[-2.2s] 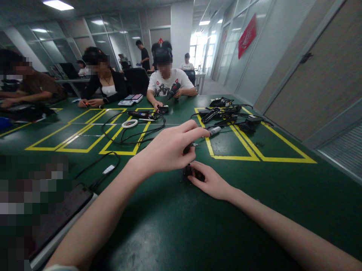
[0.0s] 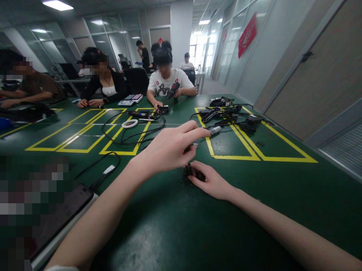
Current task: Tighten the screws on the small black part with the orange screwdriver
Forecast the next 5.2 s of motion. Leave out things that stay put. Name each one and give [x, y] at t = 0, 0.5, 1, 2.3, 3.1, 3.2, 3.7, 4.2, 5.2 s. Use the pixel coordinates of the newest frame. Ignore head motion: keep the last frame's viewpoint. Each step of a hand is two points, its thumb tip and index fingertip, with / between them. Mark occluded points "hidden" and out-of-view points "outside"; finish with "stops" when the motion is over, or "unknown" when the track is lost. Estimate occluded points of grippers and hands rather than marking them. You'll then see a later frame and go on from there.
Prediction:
orange screwdriver: [188, 149] [188, 152] [189, 150] [186, 147] [170, 180] stops
small black housing: [193, 173] [195, 174] [194, 174] [193, 173] [192, 161] [195, 157] [192, 186] [193, 186] [204, 174]
left hand: [191, 144]/[207, 139] [191, 150]/[208, 142] [192, 148]/[207, 142] [187, 140]/[206, 130] [184, 166]/[188, 164] stops
right hand: [189, 176]/[187, 174] [189, 176]/[188, 176] [189, 177]/[187, 175] [189, 176]/[186, 173] [192, 168]/[186, 157] [196, 164]/[195, 151] [186, 189]/[185, 188] [187, 188]/[186, 187] [199, 180]/[195, 170]

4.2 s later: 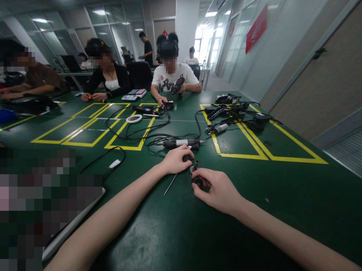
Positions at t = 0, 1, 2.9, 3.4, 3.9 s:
small black housing: [200, 183] [210, 171] hidden hidden hidden
right hand: [193, 185]/[192, 184] [205, 177]/[201, 167] unknown

